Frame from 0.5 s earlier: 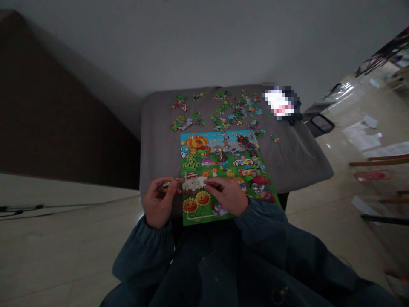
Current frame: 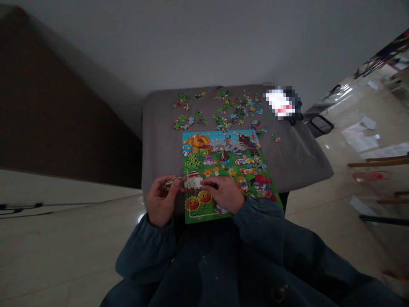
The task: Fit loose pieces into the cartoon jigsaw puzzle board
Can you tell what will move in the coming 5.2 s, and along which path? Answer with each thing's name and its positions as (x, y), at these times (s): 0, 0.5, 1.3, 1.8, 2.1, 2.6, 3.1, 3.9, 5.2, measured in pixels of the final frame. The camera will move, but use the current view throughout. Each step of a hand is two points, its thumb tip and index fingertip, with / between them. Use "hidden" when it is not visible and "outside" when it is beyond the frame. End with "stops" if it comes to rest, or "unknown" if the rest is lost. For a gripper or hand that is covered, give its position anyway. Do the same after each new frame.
yellow-green jigsaw piece: (169, 183) (170, 183) (170, 182) (191, 186) (213, 184) (204, 196) (200, 197) (204, 196) (203, 195)
left hand: (180, 181)/(174, 178) (179, 181)/(174, 179) (181, 179)/(180, 176) (190, 189)/(188, 185) (195, 187)/(198, 185) (197, 189)/(192, 175) (194, 191)/(191, 173) stops
right hand: (202, 187)/(199, 186) (195, 187)/(193, 185) (194, 202)/(190, 190) (202, 186)/(198, 184) (216, 185)/(211, 180) (209, 197)/(202, 193) (202, 199)/(197, 198) (208, 197)/(207, 196) (203, 214)/(200, 209)

